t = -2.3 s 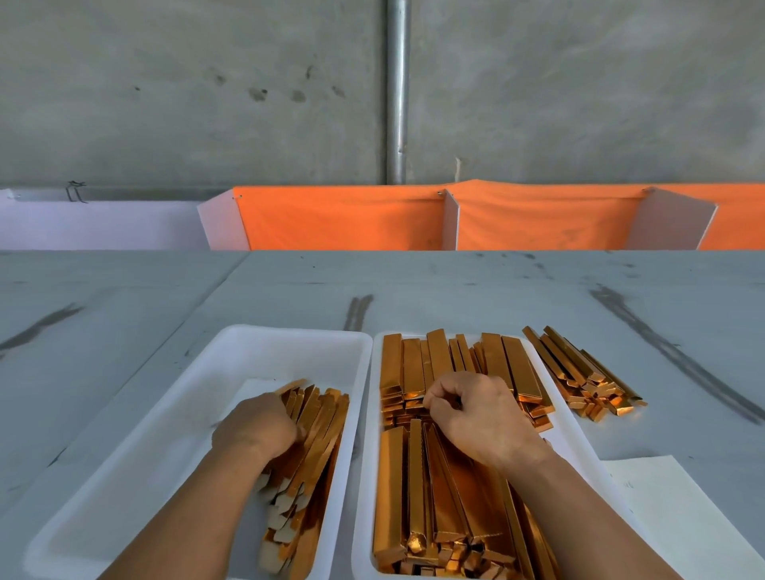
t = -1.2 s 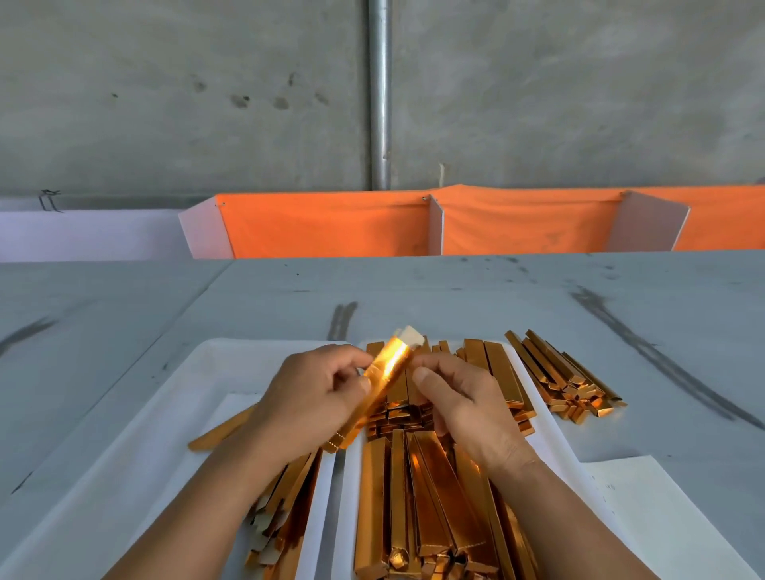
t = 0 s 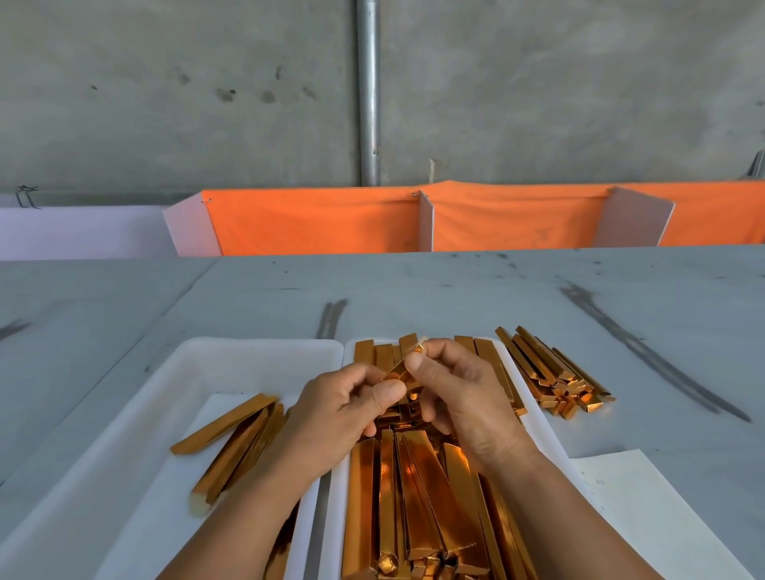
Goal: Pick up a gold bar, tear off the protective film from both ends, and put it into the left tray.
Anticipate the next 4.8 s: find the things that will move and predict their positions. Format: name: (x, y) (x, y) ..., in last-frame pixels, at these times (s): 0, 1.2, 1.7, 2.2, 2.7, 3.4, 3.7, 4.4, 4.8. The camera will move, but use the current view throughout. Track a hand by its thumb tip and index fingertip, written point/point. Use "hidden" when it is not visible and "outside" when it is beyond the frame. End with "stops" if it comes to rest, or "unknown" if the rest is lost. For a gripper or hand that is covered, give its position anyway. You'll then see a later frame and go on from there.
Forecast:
left hand: (401, 384)/(397, 392) (401, 383)/(378, 357) (399, 383)/(377, 351) (402, 390)/(387, 358) (408, 399)/(396, 368) (406, 391)/(389, 355) (411, 393)/(392, 360) (413, 399)/(393, 365) (416, 399)/(395, 365)
right hand: (411, 357)/(405, 365) (424, 346)/(415, 354) (413, 364)/(402, 351) (417, 369)/(396, 371) (415, 365)/(409, 362) (415, 369)/(395, 359) (415, 371)/(394, 361) (415, 371)/(402, 368) (424, 361)/(407, 364)

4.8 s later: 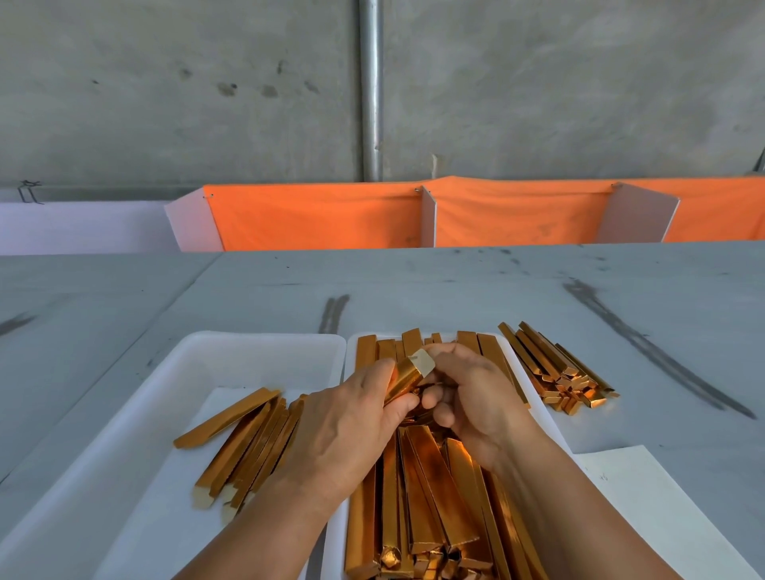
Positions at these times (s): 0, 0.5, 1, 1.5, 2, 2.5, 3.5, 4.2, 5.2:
left hand: (419, 394)/(398, 360) (421, 400)/(412, 334) (420, 392)/(420, 351) (421, 397)/(403, 350) (423, 400)/(405, 364) (419, 397)/(404, 364) (419, 396)/(403, 363) (414, 385)/(392, 356) (416, 385)/(395, 356)
right hand: (427, 356)/(411, 359) (422, 347)/(409, 362) (418, 356)/(406, 365) (412, 357)/(405, 366) (413, 361)/(412, 367) (413, 357)/(411, 367) (412, 363)/(406, 365) (404, 363)/(396, 352) (405, 364)/(398, 352)

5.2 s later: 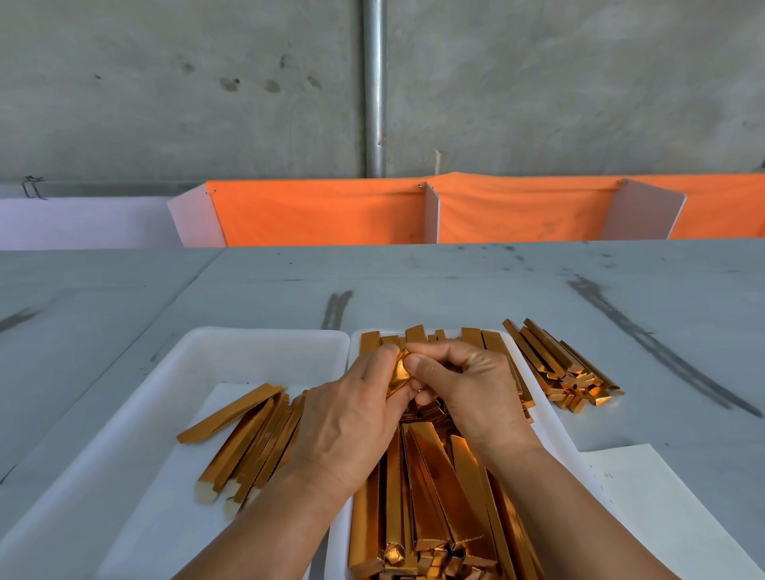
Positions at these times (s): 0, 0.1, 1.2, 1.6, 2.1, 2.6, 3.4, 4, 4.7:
slim gold foil box: (399, 372) (398, 372) (391, 359) (365, 350) (388, 355) (380, 353) (397, 385) (403, 376) (393, 367)
left hand: (420, 382)/(399, 352) (419, 379)/(400, 349) (417, 388)/(406, 333) (383, 348)/(382, 337) (406, 367)/(390, 365) (399, 367)/(359, 381) (427, 386)/(393, 371) (425, 392)/(393, 372) (415, 374)/(386, 370)
right hand: (410, 360)/(402, 348) (408, 357)/(402, 345) (442, 341)/(433, 345) (417, 354)/(406, 370) (418, 343)/(404, 349) (418, 350)/(418, 347) (409, 356)/(421, 382) (422, 351)/(419, 352) (407, 358)/(399, 342)

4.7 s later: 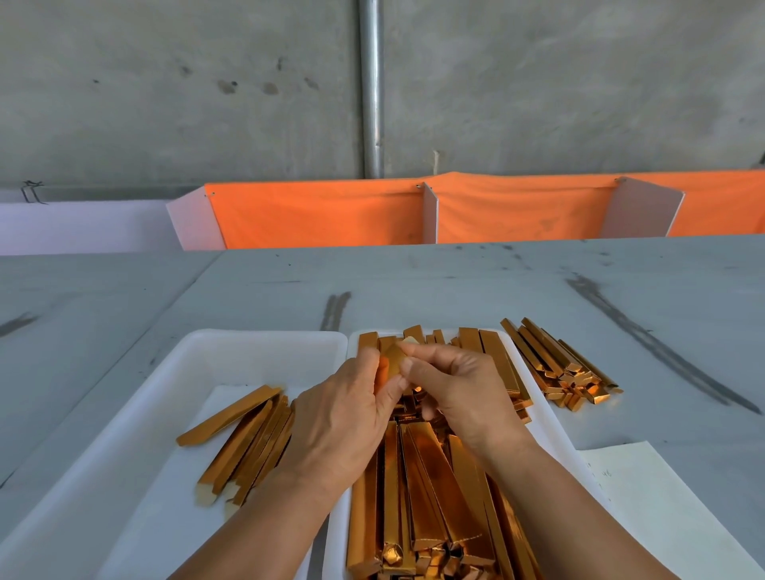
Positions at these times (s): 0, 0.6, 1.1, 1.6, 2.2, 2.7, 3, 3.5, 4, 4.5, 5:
slim gold foil box: (390, 367) (391, 368) (392, 372) (408, 376) (406, 378) (407, 377) (406, 378) (405, 378) (400, 371) (396, 369) (389, 368)
left hand: (412, 375)/(382, 371) (414, 378)/(389, 362) (415, 381)/(392, 358) (430, 386)/(406, 364) (435, 388)/(410, 360) (432, 389)/(411, 356) (432, 390)/(411, 359) (430, 390)/(408, 363) (423, 384)/(400, 364) (418, 380)/(395, 358) (413, 376)/(392, 350)
right hand: (404, 358)/(395, 342) (414, 358)/(395, 347) (412, 356)/(397, 353) (429, 346)/(408, 354) (412, 347)/(411, 362) (417, 345)/(414, 362) (419, 345)/(417, 364) (415, 346)/(418, 359) (422, 353)/(407, 346) (416, 352)/(405, 351) (404, 357)/(396, 352)

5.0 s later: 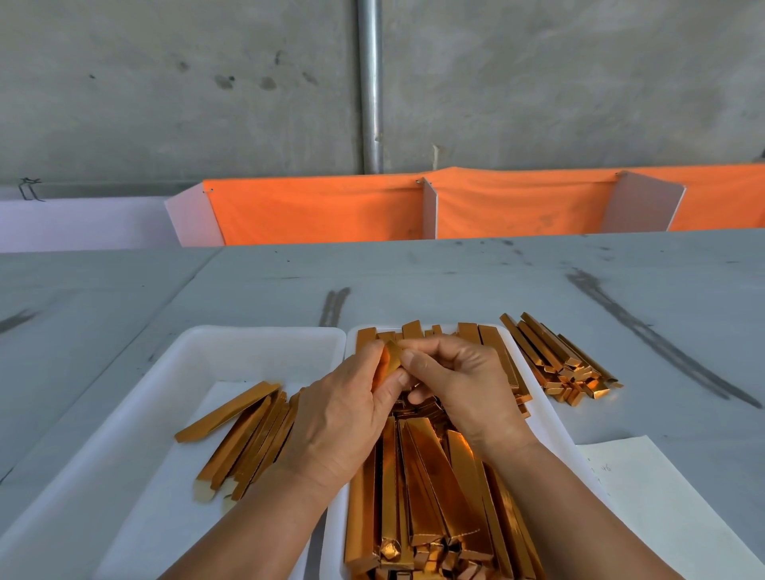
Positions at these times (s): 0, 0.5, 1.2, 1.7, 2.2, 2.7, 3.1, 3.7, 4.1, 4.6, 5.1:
slim gold foil box: (387, 364) (385, 364) (426, 377) (467, 456) (513, 502) hidden hidden hidden hidden hidden hidden
slim gold foil box: hidden hidden hidden hidden hidden hidden (252, 416) (340, 377) (388, 400) (396, 361) (393, 361)
left hand: (411, 371)/(391, 345) (413, 374)/(387, 331) (387, 348)/(379, 336) (275, 369)/(283, 366) (246, 432)/(226, 427) (252, 439)/(238, 445) (262, 408)/(253, 430) (329, 367)/(357, 376) (391, 347)/(389, 373) (412, 374)/(384, 346) (405, 380)/(378, 332)
right hand: (402, 352)/(394, 347) (402, 353)/(397, 344) (446, 339)/(437, 318) (451, 392)/(439, 396) (464, 413)/(456, 416) (436, 391)/(443, 368) (444, 379)/(433, 359) (411, 352)/(400, 332) (436, 346)/(426, 354) (433, 347)/(434, 334) (424, 353)/(416, 345)

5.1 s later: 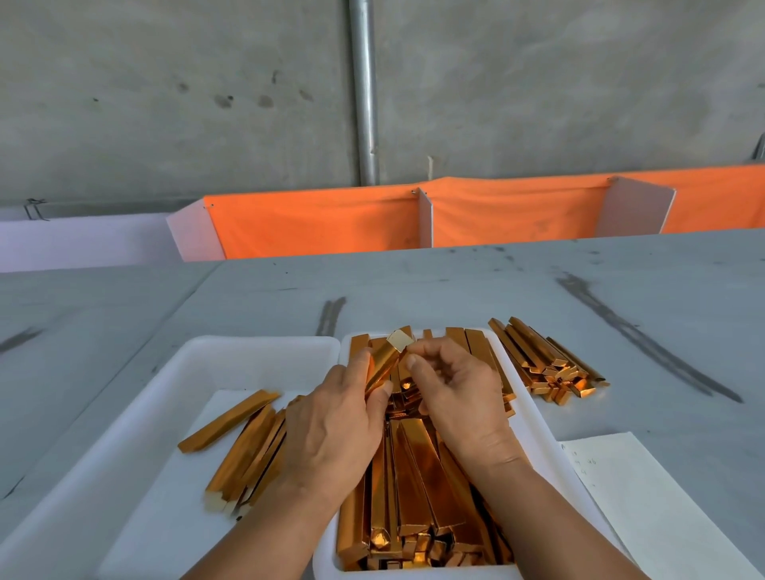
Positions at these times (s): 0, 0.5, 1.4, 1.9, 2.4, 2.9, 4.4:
slim gold foil box: (381, 364) (389, 373) (389, 371) (388, 371) (387, 373) (396, 370) (396, 379)
left hand: (391, 381)/(368, 337) (397, 384)/(377, 350) (401, 386)/(375, 365) (400, 387)/(374, 372) (403, 388)/(378, 369) (410, 386)/(390, 345) (413, 391)/(397, 348)
right hand: (411, 356)/(403, 349) (402, 376)/(399, 367) (399, 369)/(397, 334) (398, 368)/(391, 349) (398, 366)/(393, 345) (430, 340)/(414, 331) (414, 354)/(406, 358)

